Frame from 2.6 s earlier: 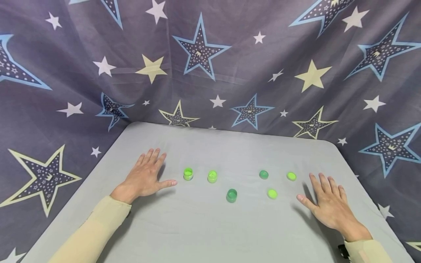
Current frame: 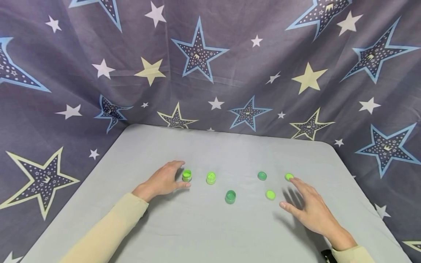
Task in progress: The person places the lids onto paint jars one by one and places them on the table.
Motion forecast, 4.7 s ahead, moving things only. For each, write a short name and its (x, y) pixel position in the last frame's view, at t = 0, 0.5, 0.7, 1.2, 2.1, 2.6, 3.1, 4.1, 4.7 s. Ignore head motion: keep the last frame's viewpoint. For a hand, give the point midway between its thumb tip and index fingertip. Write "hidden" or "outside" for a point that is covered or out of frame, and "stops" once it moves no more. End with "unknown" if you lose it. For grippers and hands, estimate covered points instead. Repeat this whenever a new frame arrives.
lime green paint jar: (187, 175) (187, 175) (187, 175) (187, 175) (194, 184) (198, 189) (199, 193) (201, 195) (203, 197)
left hand: (182, 172) (183, 174) (184, 176) (184, 178) (191, 188) (194, 193) (196, 197) (197, 199) (198, 201)
right hand: (277, 190) (276, 191) (274, 192) (271, 191) (269, 190) (267, 191) (265, 191) (263, 192) (262, 196)

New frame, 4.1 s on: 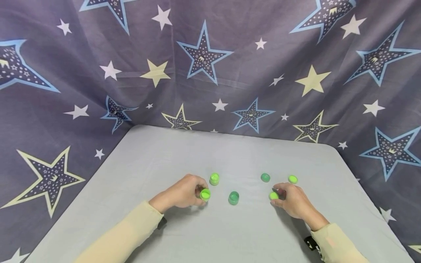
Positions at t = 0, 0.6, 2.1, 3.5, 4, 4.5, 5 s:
lime green paint jar: (205, 195) (206, 197) (213, 203) (218, 207) (219, 209) stops
lime green jar lid: (274, 196) (273, 196) (260, 199) (246, 207) (240, 209) (236, 210) (232, 211)
left hand: (200, 199) (202, 201) (208, 206) (213, 210) (214, 211) stops
right hand: (266, 194) (266, 197) (252, 199) (238, 208) (233, 209) (229, 211) (226, 213)

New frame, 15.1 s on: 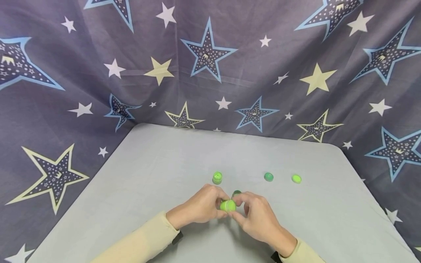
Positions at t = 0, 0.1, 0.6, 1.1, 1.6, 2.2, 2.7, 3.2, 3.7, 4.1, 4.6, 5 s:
lime green paint jar: (224, 206) (224, 206) (224, 206) (224, 205) (224, 206) (222, 205) (218, 201) (209, 193) (200, 186) (195, 182) (190, 180) (188, 182)
lime green jar lid: (231, 205) (231, 205) (231, 205) (231, 206) (230, 206) (228, 204) (221, 201) (211, 192) (202, 185) (195, 180) (190, 179) (188, 180)
left hand: (225, 210) (225, 210) (224, 210) (224, 210) (224, 211) (221, 209) (216, 204) (206, 195) (197, 189) (191, 185) (185, 183) (184, 184)
right hand: (224, 208) (224, 208) (225, 208) (223, 208) (223, 210) (225, 205) (230, 202) (235, 201) (238, 201) stops

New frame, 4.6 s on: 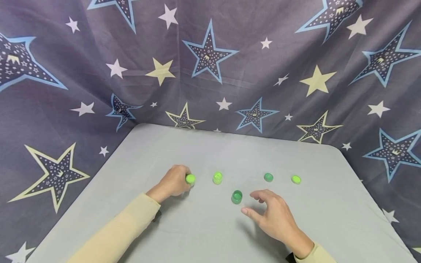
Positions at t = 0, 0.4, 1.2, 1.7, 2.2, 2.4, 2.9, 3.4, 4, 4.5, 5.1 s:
left hand: (186, 182) (185, 184) (201, 175) (211, 173) (213, 174) (213, 174) (212, 177) (212, 178) (212, 179) (212, 181) (211, 185)
right hand: (241, 202) (240, 203) (241, 202) (244, 200) (244, 199) (245, 199) (250, 194) (253, 192) (263, 185) (273, 179) (281, 177)

